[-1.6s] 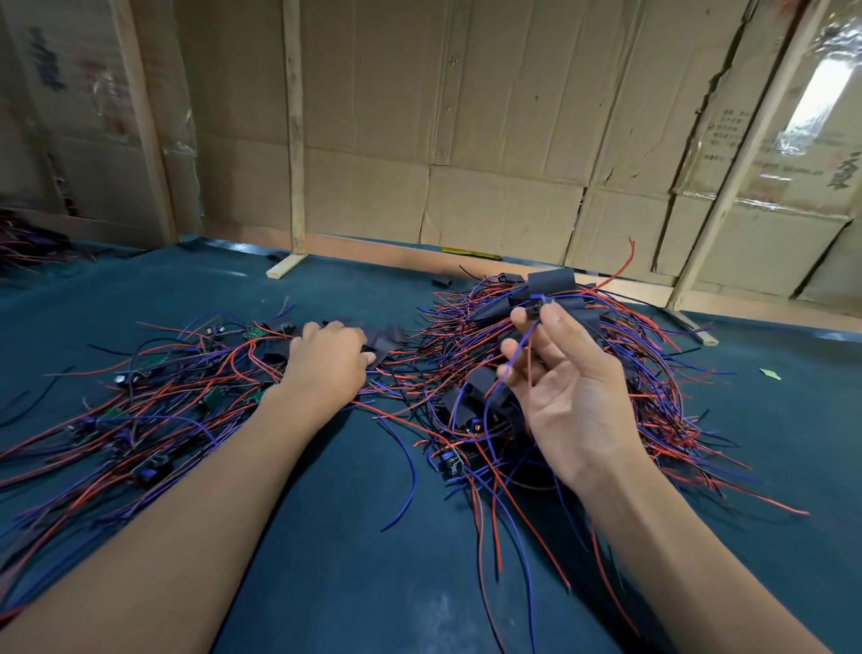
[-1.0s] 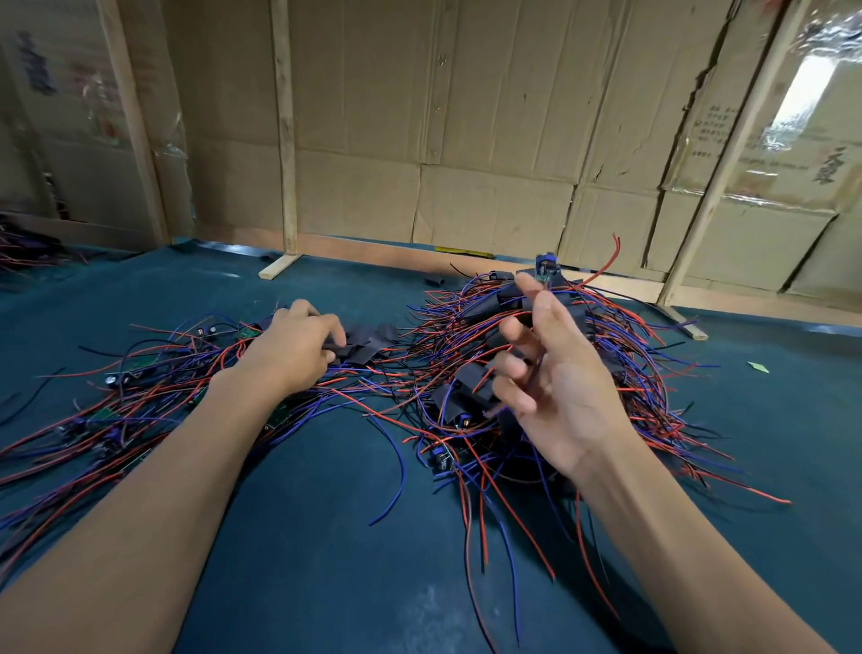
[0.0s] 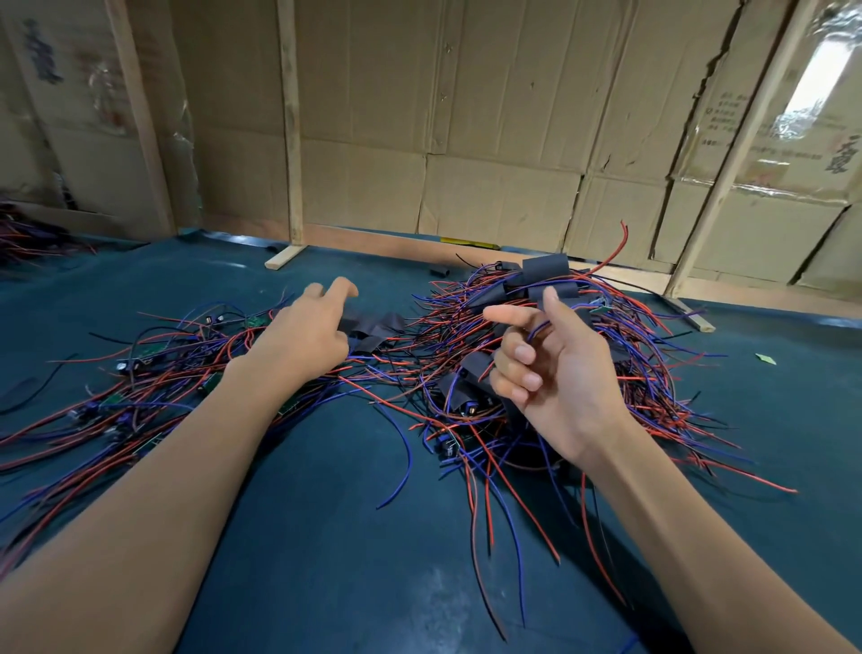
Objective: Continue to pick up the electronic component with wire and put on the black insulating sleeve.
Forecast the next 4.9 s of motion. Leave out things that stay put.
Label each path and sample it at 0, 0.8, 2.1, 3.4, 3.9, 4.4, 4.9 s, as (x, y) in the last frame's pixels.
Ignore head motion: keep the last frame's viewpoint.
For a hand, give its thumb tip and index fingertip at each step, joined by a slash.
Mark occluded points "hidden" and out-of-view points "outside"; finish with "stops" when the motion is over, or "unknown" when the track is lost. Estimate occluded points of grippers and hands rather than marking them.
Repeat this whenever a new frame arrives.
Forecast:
small circuit board with red, blue and black wires: hidden (590, 319) (587, 326) (488, 315) (455, 329) (446, 336) (451, 338)
black insulating sleeve: hidden (389, 299) hidden (441, 329) (440, 331) stops
left hand: (336, 330)/(348, 303) (393, 309)/(385, 301) (452, 342)/(461, 335) (463, 309)/(425, 330) (452, 333)/(429, 328) (441, 331)/(427, 333) (442, 327)/(426, 334)
right hand: (541, 289)/(484, 312) (495, 319)/(477, 325) (458, 341)/(458, 329) (495, 312)/(496, 320) (474, 334)/(468, 340) (463, 342)/(452, 345) (461, 348)/(453, 340)

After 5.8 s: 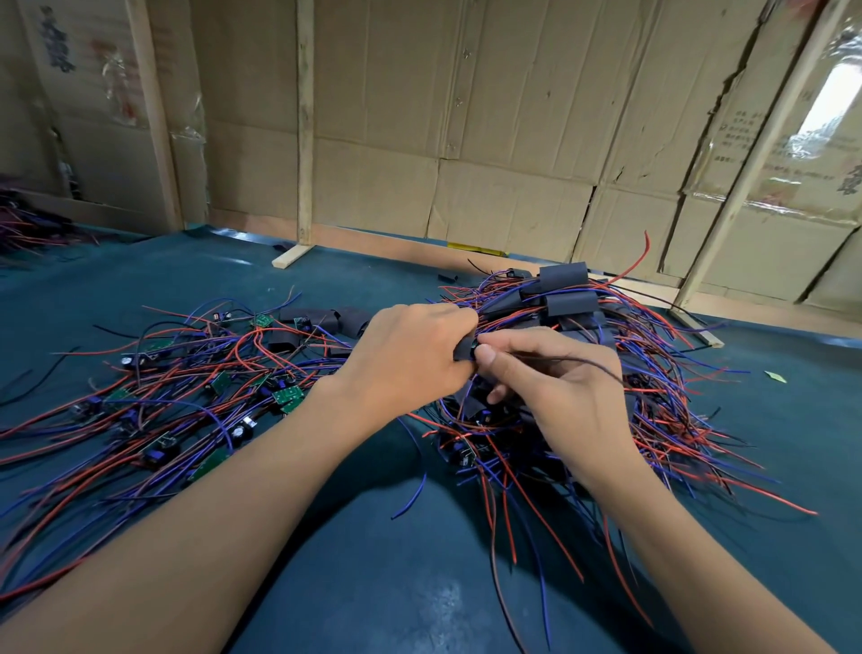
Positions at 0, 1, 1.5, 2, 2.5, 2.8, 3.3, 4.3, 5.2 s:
small circuit board with red, blue and black wires: (473, 347) (605, 358) (666, 363) (669, 364) (674, 365) (674, 365) hidden hidden hidden
black insulating sleeve: (465, 347) (605, 357) (667, 362) (674, 366) (685, 371) stops
black insulating sleeve: hidden hidden (385, 341) (390, 315) (479, 338) (490, 363) (556, 314) (561, 297) (550, 312)
small circuit board with red, blue and black wires: (462, 454) (462, 454) (462, 454) (462, 454) (462, 454) (462, 454) (462, 455) (463, 313) hidden
left hand: (466, 349)/(449, 340) (402, 339)/(388, 301) (391, 349)/(396, 320) (400, 312)/(402, 283) (477, 337)/(476, 323) (489, 358)/(468, 349) (454, 462)/(488, 438) (456, 330)/(457, 319) (497, 333)/(480, 349)
right hand: (486, 355)/(484, 341) (651, 317)/(694, 314) (732, 324)/(802, 312) (708, 306)/(859, 278) (487, 361)/(500, 303) (475, 381)/(486, 325) (545, 322)/(547, 291) (574, 297)/(538, 293) (560, 305)/(536, 310)

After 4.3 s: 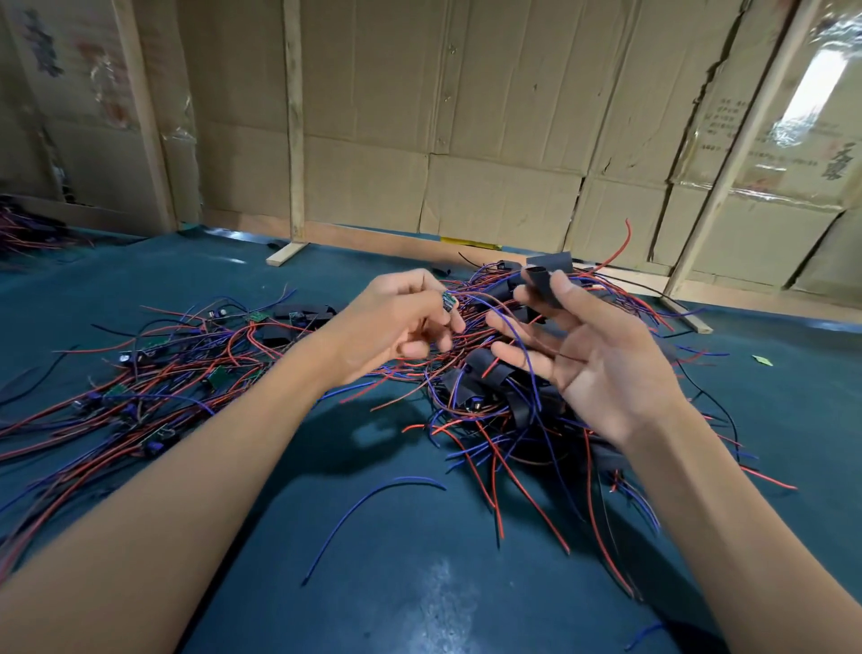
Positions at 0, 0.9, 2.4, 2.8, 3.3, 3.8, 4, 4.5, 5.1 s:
black insulating sleeve: (543, 285) (532, 299) (523, 310) (525, 311) (549, 304) (572, 293) (556, 302) (535, 328) (529, 324)
small circuit board with red, blue and black wires: (448, 302) hidden hidden hidden hidden (422, 314) (431, 313) stops
left hand: (443, 320)/(444, 309) (483, 322)/(467, 337) (477, 309)/(480, 309) (477, 318)/(481, 310) (463, 338)/(475, 303) (452, 328)/(434, 317) (460, 324)/(458, 310) (456, 310)/(454, 297) (468, 306)/(468, 310)
right hand: (554, 284)/(521, 282) (541, 292)/(518, 297) (514, 326)/(505, 290) (514, 334)/(508, 289) (533, 308)/(535, 286) (555, 300)/(562, 276) (532, 315)/(548, 273) (511, 350)/(520, 302) (512, 343)/(522, 299)

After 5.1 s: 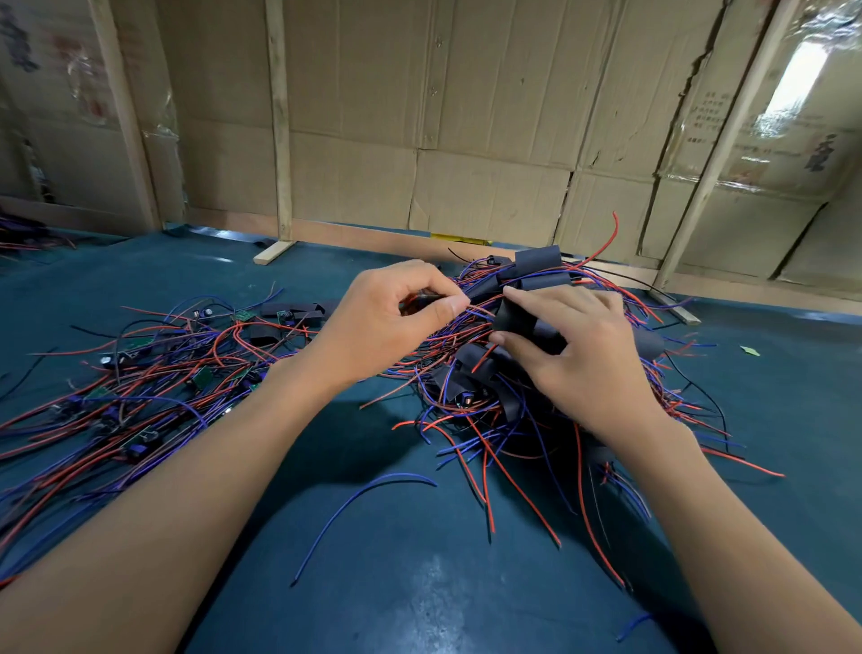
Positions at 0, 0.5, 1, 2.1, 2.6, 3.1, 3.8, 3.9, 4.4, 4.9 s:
black insulating sleeve: (517, 318) (519, 318) (502, 322) (491, 334) (549, 291) (565, 301) (525, 309) (523, 310) (513, 314) (511, 313)
small circuit board with red, blue and black wires: (422, 303) (458, 307) (479, 316) (473, 334) (510, 291) (522, 302) (494, 294) (492, 297) (481, 302) (484, 306)
left hand: (456, 301)/(456, 305) (464, 331)/(460, 298) (474, 322)/(482, 299) (467, 337)/(467, 320) (408, 262)/(413, 277) (377, 318)/(381, 306) (469, 299)/(486, 282) (471, 297)/(488, 286) (462, 301)/(471, 304) (464, 304)/(479, 302)
right hand: (501, 337)/(510, 294) (506, 327)/(510, 296) (491, 343)/(501, 295) (480, 352)/(485, 311) (542, 306)/(537, 274) (566, 299)/(553, 276) (512, 321)/(514, 284) (510, 325)/(512, 285) (501, 332)/(507, 293) (499, 326)/(510, 292)

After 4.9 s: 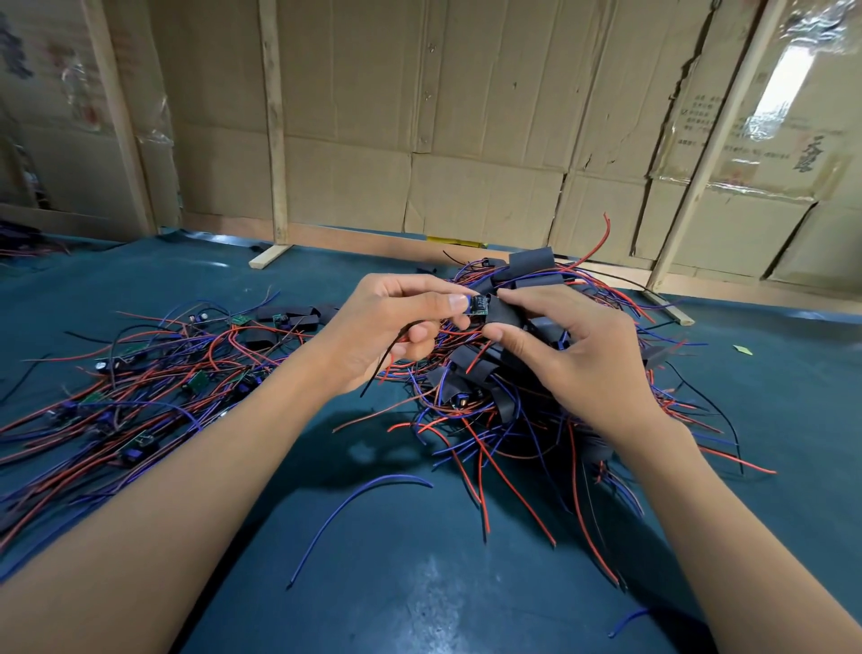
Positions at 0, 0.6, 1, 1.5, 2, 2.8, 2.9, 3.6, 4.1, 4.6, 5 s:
black insulating sleeve: (504, 314) (489, 324) (478, 326) (475, 323) (582, 261) (655, 383) stops
small circuit board with red, blue and black wires: (477, 307) (473, 320) (464, 324) (461, 320) (571, 260) (645, 388) stops
black insulating sleeve: hidden hidden hidden hidden hidden (468, 335) (468, 344) (485, 314) (475, 324) (469, 356) (467, 347)
small circuit board with red, blue and black wires: hidden hidden hidden hidden hidden hidden hidden hidden (221, 410) (221, 396) (221, 273)
left hand: (457, 306)/(473, 303) (471, 328)/(467, 322) (460, 335)/(466, 330) (456, 319)/(459, 331) (337, 339)/(331, 345) (464, 310)/(476, 293) (471, 322)/(486, 299) (268, 414)/(227, 346) (244, 412)/(225, 379) (217, 378)/(202, 370) (229, 271)/(220, 258)
right hand: (492, 327)/(503, 293) (482, 340)/(491, 303) (474, 340)/(483, 307) (488, 339)/(479, 303) (597, 286)/(587, 246) (454, 356)/(462, 302) (451, 367)/(458, 311) (470, 331)/(486, 279) (460, 342)/(469, 295) (440, 359)/(462, 340) (440, 353)/(463, 336)

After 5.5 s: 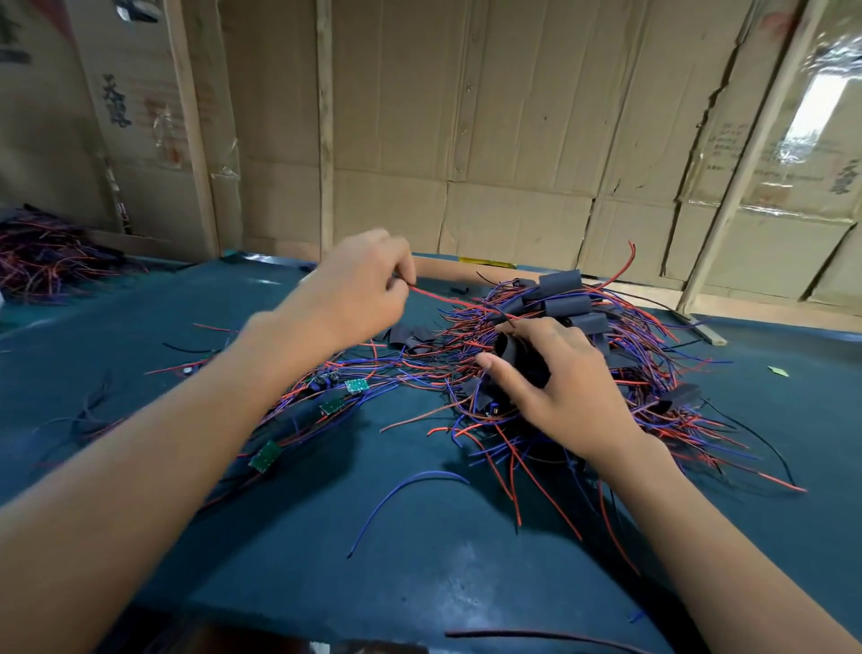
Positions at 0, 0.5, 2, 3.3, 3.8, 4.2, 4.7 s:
black insulating sleeve: (509, 349) (516, 356) (533, 359) (526, 376) stops
small circuit board with red, blue and black wires: (399, 282) (450, 369) (471, 360) (485, 364) stops
left hand: (390, 275)/(407, 276) (431, 380)/(445, 368) (475, 351)/(481, 353) (483, 362)/(487, 360) (485, 369)/(490, 369) stops
right hand: (485, 361)/(501, 331) (493, 362)/(506, 341) (511, 347)/(511, 356) (500, 367)/(504, 369) (502, 374)/(506, 377) (500, 374)/(500, 373) (497, 374)/(501, 367)

